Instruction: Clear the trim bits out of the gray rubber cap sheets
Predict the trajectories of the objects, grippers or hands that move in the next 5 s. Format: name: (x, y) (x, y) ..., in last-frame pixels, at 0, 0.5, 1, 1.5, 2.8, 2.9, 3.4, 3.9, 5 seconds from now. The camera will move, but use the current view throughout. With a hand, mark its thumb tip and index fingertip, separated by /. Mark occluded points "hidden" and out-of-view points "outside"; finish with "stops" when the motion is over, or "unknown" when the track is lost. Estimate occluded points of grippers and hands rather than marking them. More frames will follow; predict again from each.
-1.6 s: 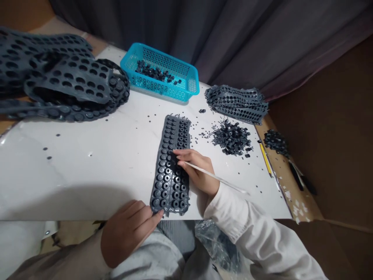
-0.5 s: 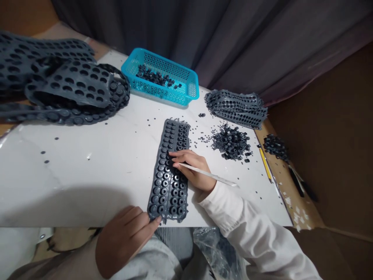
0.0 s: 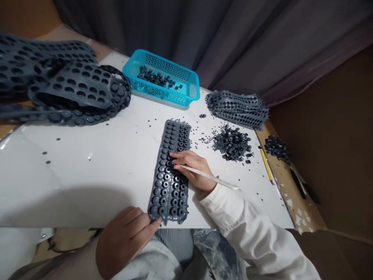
long silver-white tweezers: (207, 177) (205, 168) (203, 172) (205, 165) (201, 158) (203, 153) (204, 150) (204, 144) (201, 139)
right hand: (175, 167)/(174, 166) (181, 153)/(178, 152) (176, 162)/(175, 159) (180, 149)/(177, 148) (177, 145)/(175, 146) (179, 141)/(177, 142) (178, 144)/(177, 143) (179, 134)/(178, 134) (177, 132)/(177, 131)

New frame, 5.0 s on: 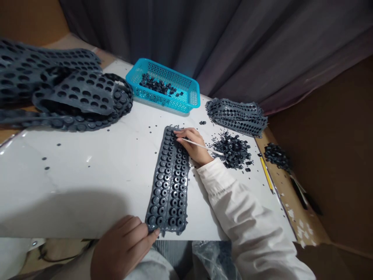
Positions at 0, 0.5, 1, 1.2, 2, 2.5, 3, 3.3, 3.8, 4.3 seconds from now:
long silver-white tweezers: (200, 146) (203, 138) (201, 136) (200, 135) (235, 150) (230, 207) (199, 266) (197, 278) (201, 274) (243, 219)
left hand: (153, 234)/(159, 234) (152, 233)/(159, 233) (153, 233)/(159, 233) (153, 234)/(159, 233) (151, 246)/(157, 244) (140, 237)/(149, 232) (141, 235)/(149, 227) stops
right hand: (177, 138)/(177, 138) (179, 133)/(178, 133) (179, 133)/(178, 133) (179, 133)/(178, 133) (215, 139)/(213, 140) (193, 192)/(191, 190) (160, 250)/(159, 241) (158, 240)/(157, 238) (169, 219)/(164, 219) (204, 192)/(203, 190)

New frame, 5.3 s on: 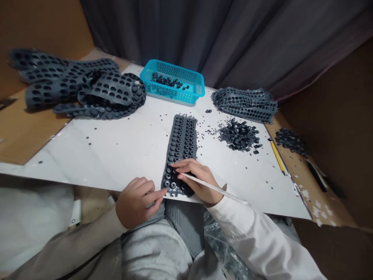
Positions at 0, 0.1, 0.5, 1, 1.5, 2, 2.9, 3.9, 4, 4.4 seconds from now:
long silver-white tweezers: (211, 187) (208, 188) (208, 197) (208, 184) (210, 196) (252, 140) (205, 171) (204, 169) (204, 170) (207, 175)
right hand: (180, 176)/(178, 174) (177, 180)/(175, 178) (175, 182)/(172, 180) (179, 172)/(176, 171) (177, 172)/(173, 171) (233, 129)/(232, 130) (177, 166)/(175, 165) (176, 161)/(175, 159) (176, 162)/(175, 160) (179, 155)/(176, 156)

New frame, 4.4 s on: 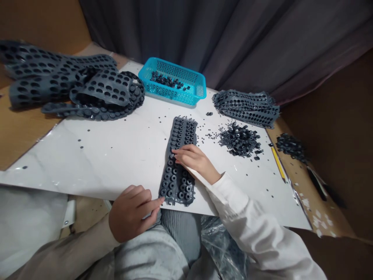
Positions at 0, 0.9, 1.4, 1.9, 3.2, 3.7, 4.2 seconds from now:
long silver-white tweezers: (206, 184) (205, 180) (207, 171) (208, 185) (203, 173) (204, 182) (230, 149)
right hand: (178, 161)/(174, 162) (177, 165)/(174, 165) (176, 167)/(174, 165) (178, 161)/(172, 161) (177, 162)/(175, 160) (176, 160)/(174, 160) (214, 135)/(213, 135)

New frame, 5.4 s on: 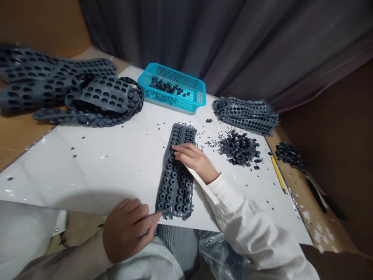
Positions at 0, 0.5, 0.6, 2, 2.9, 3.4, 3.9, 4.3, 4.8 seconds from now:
long silver-white tweezers: (202, 184) (202, 168) (201, 173) (249, 144) (212, 150) (255, 143) (206, 148) (204, 150) (198, 159)
right hand: (180, 158)/(175, 158) (178, 159)/(175, 158) (176, 160)/(174, 159) (215, 141)/(216, 144) (193, 136)/(191, 136) (230, 137)/(230, 139) (179, 145)/(179, 146) (178, 145)/(177, 146) (183, 140)/(180, 141)

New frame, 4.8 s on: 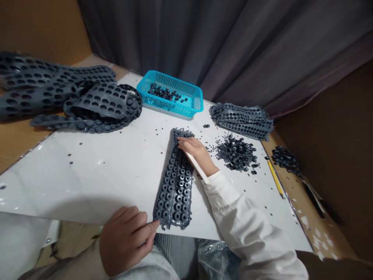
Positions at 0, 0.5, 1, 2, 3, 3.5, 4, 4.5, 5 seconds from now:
long silver-white tweezers: (196, 165) (235, 136) (202, 149) (240, 150) (197, 162) (198, 152) (197, 155) (213, 143) (267, 141)
left hand: (152, 223)/(158, 224) (152, 222)/(159, 222) (153, 222)/(158, 223) (153, 222)/(159, 223) (170, 146)/(170, 141) stops
right hand: (181, 146)/(177, 147) (218, 140)/(218, 144) (177, 146)/(177, 146) (208, 140)/(208, 140) (180, 144)/(176, 145) (178, 142)/(175, 142) (177, 142)/(173, 144) (192, 131)/(189, 130) (232, 139)/(233, 144)

